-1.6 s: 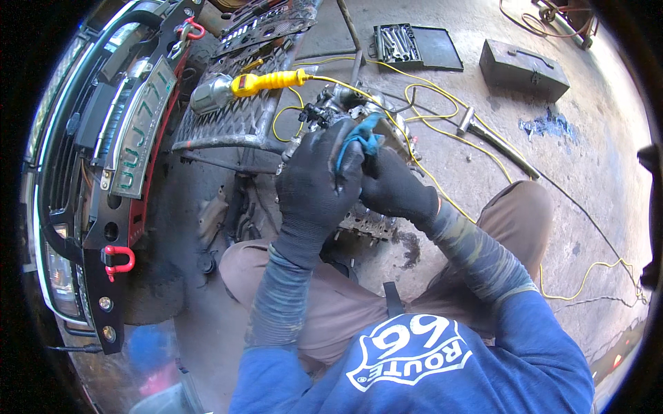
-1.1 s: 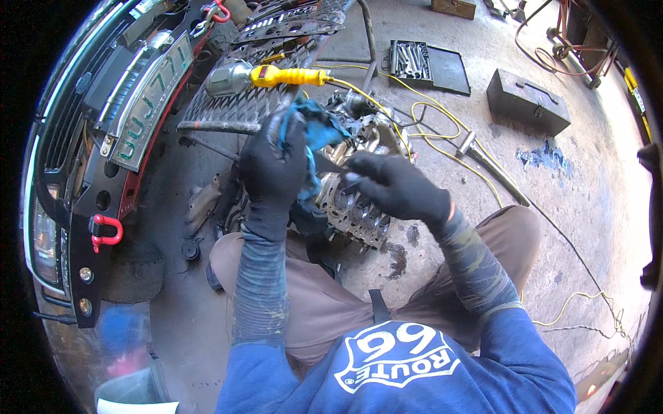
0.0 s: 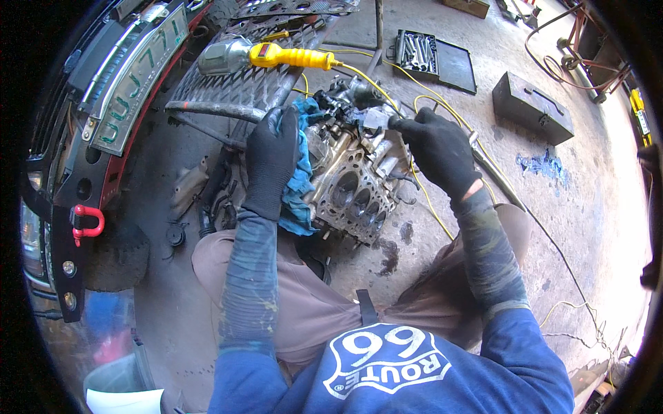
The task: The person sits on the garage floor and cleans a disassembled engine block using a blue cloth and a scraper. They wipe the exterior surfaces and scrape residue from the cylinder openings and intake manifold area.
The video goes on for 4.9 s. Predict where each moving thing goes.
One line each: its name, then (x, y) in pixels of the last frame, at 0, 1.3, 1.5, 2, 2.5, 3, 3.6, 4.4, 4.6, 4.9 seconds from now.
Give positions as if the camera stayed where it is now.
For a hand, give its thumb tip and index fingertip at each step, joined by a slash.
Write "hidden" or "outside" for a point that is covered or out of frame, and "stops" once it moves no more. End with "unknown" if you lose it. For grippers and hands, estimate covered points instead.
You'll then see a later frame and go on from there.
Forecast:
metal scraper: (392, 122) (482, 108) (479, 144) (392, 123) (392, 119) (385, 110) (382, 106) (374, 107) (382, 106) (375, 107)
right hand: (409, 135)/(396, 125) (471, 130)/(467, 124) (482, 148)/(479, 149) (414, 139)/(398, 127) (414, 132)/(397, 124) (409, 117)/(390, 112) (406, 111)/(387, 107) (400, 111)/(380, 109) (405, 111)/(386, 107) (400, 112)/(380, 109)

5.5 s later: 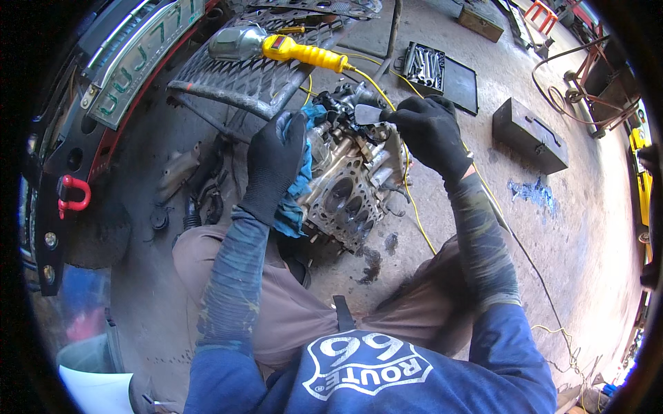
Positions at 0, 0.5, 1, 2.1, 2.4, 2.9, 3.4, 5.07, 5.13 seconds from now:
blue cloth: (305, 168) (302, 168) (298, 168) (302, 168) (302, 168) (298, 166) (355, 186) (306, 158) (299, 161)
metal scraper: (385, 116) (401, 117) (399, 123) (386, 118) (381, 118) (432, 135) (429, 209) (457, 134) (458, 132)
left hand: (301, 116)/(295, 120) (298, 117)/(294, 119) (295, 116)/(293, 123) (297, 117)/(293, 121) (295, 118)/(292, 121) (296, 110)/(289, 111) (435, 198)/(436, 173) (316, 124)/(308, 114) (294, 123)/(287, 117)
right hand: (407, 127)/(389, 122) (416, 127)/(401, 122) (411, 134)/(396, 129) (401, 127)/(388, 121) (398, 128)/(382, 121) (441, 138)/(435, 124) (397, 230)/(393, 213) (456, 129)/(440, 131) (458, 123)/(444, 125)

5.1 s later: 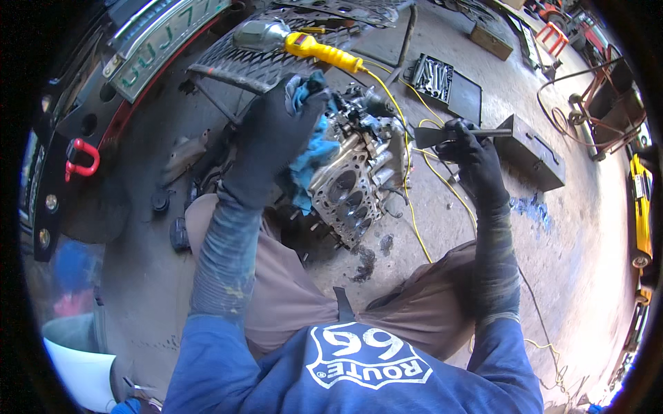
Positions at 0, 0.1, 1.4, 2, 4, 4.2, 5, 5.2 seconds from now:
blue cloth: (316, 143) (308, 147) (323, 162) (340, 121) hidden hidden hidden hidden
metal scraper: (458, 135) (458, 134) (410, 89) (408, 92) (393, 89) (398, 75) (394, 78) (391, 79)
left hand: (329, 112)/(321, 104) (307, 110)/(301, 105) (338, 119)/(320, 124) (336, 120)/(316, 122) (338, 146)/(318, 122) (339, 144)/(318, 119) stops
right hand: (457, 130)/(442, 131) (459, 125)/(446, 126) (399, 99)/(396, 88) (396, 106)/(389, 95) (385, 83)/(380, 93) (385, 77)/(379, 86) stops

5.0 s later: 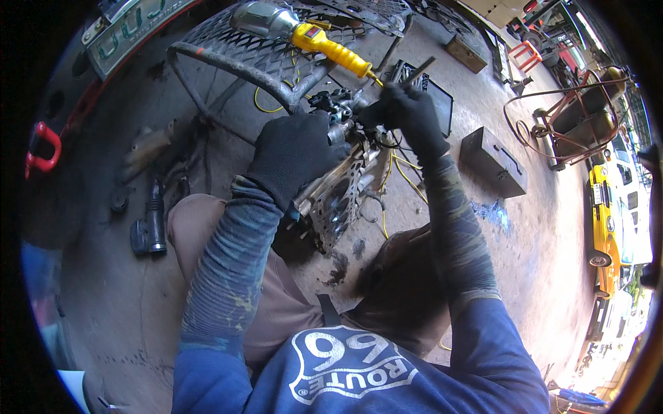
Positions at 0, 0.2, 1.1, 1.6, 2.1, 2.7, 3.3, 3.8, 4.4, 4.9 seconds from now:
metal scraper: (396, 91) (394, 92) (412, 131) stops
right hand: (383, 89)/(377, 101) (388, 86)/(380, 99) (394, 128)/(390, 124) (388, 128)/(384, 122) (386, 127)/(386, 122) (395, 129)/(391, 123) (385, 126)/(382, 125) (384, 127)/(381, 123) (389, 125)/(387, 118) (389, 123)/(390, 119)

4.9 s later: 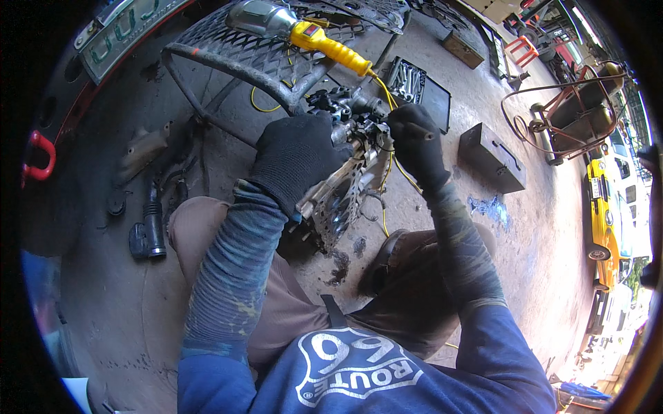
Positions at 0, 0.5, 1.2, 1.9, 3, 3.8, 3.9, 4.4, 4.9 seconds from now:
blue cloth: hidden hidden hidden hidden hidden (366, 92) (366, 77) (317, 120) (320, 118)
metal scraper: (408, 128) (405, 126) (413, 134) (412, 112) (398, 95) (417, 109) (423, 112) (415, 124) (392, 160)
left hand: (343, 152)/(317, 127) (344, 151)/(316, 129) (345, 152)/(316, 129) (343, 150)/(316, 126) (343, 151)/(318, 124) (373, 84)/(363, 66) (355, 73)/(340, 61) (335, 109)/(308, 107) (337, 113)/(311, 112)
right hand: (390, 122)/(390, 118) (389, 124)/(386, 121) (388, 130)/(387, 125) (393, 104)/(379, 103) (376, 92)/(367, 103) (378, 131)/(383, 81) (390, 128)/(396, 81) (409, 115)/(387, 123) (386, 171)/(390, 169)

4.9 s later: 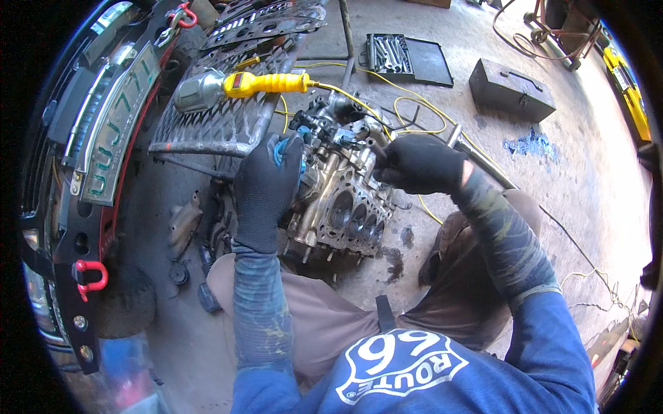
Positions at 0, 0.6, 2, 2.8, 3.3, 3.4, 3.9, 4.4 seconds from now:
blue cloth: (290, 150) (293, 149) (294, 150) (289, 150) (275, 94) hidden hidden hidden
metal scraper: (379, 153) (393, 94) (384, 111) (377, 110) (421, 67) (408, 62) hidden hidden
left hand: (299, 140)/(284, 147) (305, 145)/(290, 147) (305, 143)/(287, 150) (311, 144)/(297, 144) (285, 108)/(274, 112) (272, 107)/(261, 109) (291, 151)/(276, 151) (302, 151)/(295, 154)
right hand: (377, 168)/(384, 162) (384, 83)/(376, 97) (379, 97)/(371, 115) (362, 107)/(357, 124) (404, 95)/(392, 95) (388, 93)/(376, 91) (327, 116)/(315, 103) (333, 123)/(316, 99)

